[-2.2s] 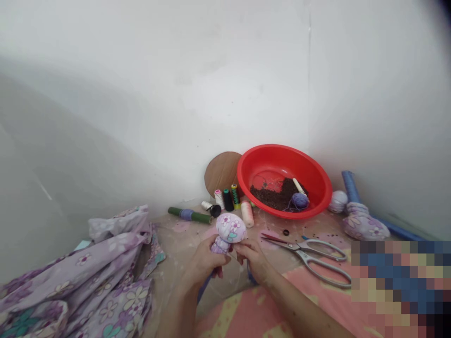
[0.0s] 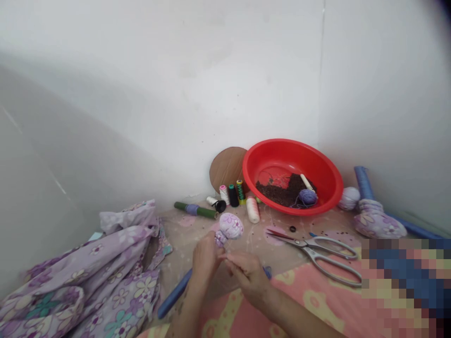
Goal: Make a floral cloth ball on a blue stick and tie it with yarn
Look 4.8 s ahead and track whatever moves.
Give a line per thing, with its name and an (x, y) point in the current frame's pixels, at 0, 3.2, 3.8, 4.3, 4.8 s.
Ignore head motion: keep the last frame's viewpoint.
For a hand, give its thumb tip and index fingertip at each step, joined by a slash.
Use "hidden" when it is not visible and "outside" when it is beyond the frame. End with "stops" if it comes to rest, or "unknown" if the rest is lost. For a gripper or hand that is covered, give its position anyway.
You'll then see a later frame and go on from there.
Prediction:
floral cloth ball on blue stick: (230, 227) (287, 271) (261, 243) (226, 222) (229, 225)
left hand: (217, 248)/(217, 243) (264, 279)/(269, 279) (256, 280)/(258, 258) (225, 251)/(227, 240) (224, 252)/(223, 243)

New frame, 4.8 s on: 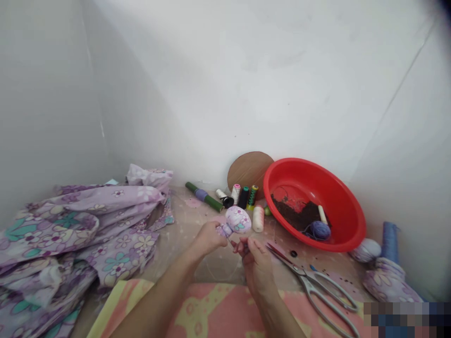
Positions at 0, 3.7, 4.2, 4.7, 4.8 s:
floral cloth ball on blue stick: (237, 222) (284, 272) (263, 239) (242, 221) (240, 220)
left hand: (225, 243)/(226, 235) (263, 285)/(271, 275) (243, 266)/(254, 251) (232, 246)/(235, 236) (230, 245)/(232, 235)

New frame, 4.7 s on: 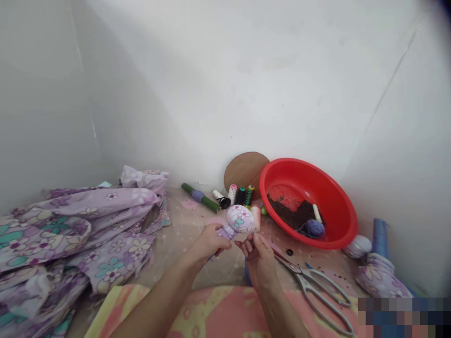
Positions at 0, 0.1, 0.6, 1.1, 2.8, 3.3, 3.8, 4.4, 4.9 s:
floral cloth ball on blue stick: (239, 222) (237, 221) (232, 224) (230, 231) (266, 264) (272, 261) (249, 238) stops
left hand: (229, 247)/(232, 237) (227, 246)/(229, 236) (219, 244)/(219, 236) (212, 240)/(214, 234) (247, 270)/(256, 247) (255, 278)/(261, 267) (228, 249)/(231, 240) (231, 255)/(232, 247) (231, 257)/(231, 248)
right hand: (255, 235)/(253, 242) (251, 237)/(248, 245) (239, 247)/(231, 251) (234, 253)/(233, 262) unknown

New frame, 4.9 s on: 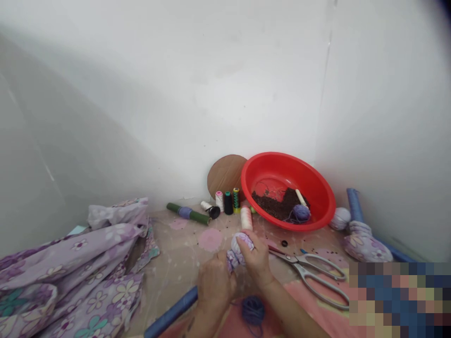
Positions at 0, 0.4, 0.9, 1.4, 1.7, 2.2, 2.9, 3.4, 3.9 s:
floral cloth ball on blue stick: (241, 247) (238, 244) (236, 244) (224, 233) (225, 234) (225, 234) (230, 239) (238, 237) (253, 231)
left hand: (227, 272)/(226, 261) (226, 266)/(222, 259) (224, 268)/(223, 263) (216, 262)/(219, 253) (217, 263)/(221, 254) (218, 262)/(220, 253) (218, 269)/(226, 246) (215, 254)/(211, 232) (235, 261)/(234, 255)
right hand: (239, 241)/(239, 233) (238, 258)/(236, 230) (236, 256)/(234, 229) (228, 258)/(222, 246) (219, 260)/(216, 264) (221, 258)/(220, 266) (218, 261)/(218, 265) (226, 253)/(226, 247) (240, 242)/(240, 247)

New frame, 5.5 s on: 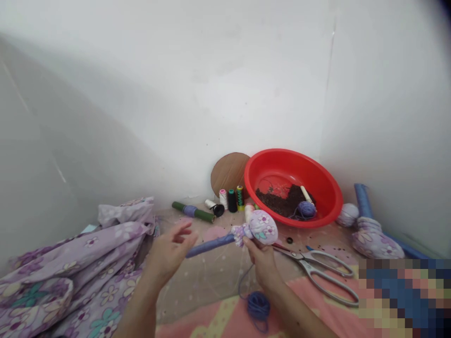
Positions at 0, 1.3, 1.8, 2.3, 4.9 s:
floral cloth ball on blue stick: (260, 229) (232, 235) (228, 232) (228, 232) (248, 244)
left hand: (195, 234)/(193, 226) (223, 268)/(222, 263) (216, 262)/(217, 257) (215, 263)/(217, 257) (219, 267)/(226, 246)
right hand: (245, 238)/(245, 236) (230, 255)/(229, 266) (229, 266)/(220, 266) (230, 268)/(223, 269) unknown

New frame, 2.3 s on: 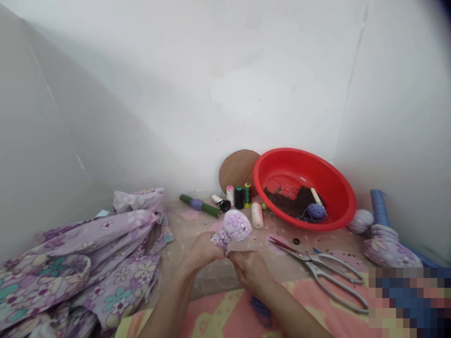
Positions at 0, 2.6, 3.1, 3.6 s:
floral cloth ball on blue stick: (235, 227) (256, 240) (248, 231) (245, 229)
left hand: (222, 255)/(223, 250) (227, 259)/(234, 240) (227, 255)/(232, 235) (225, 252)/(230, 236)

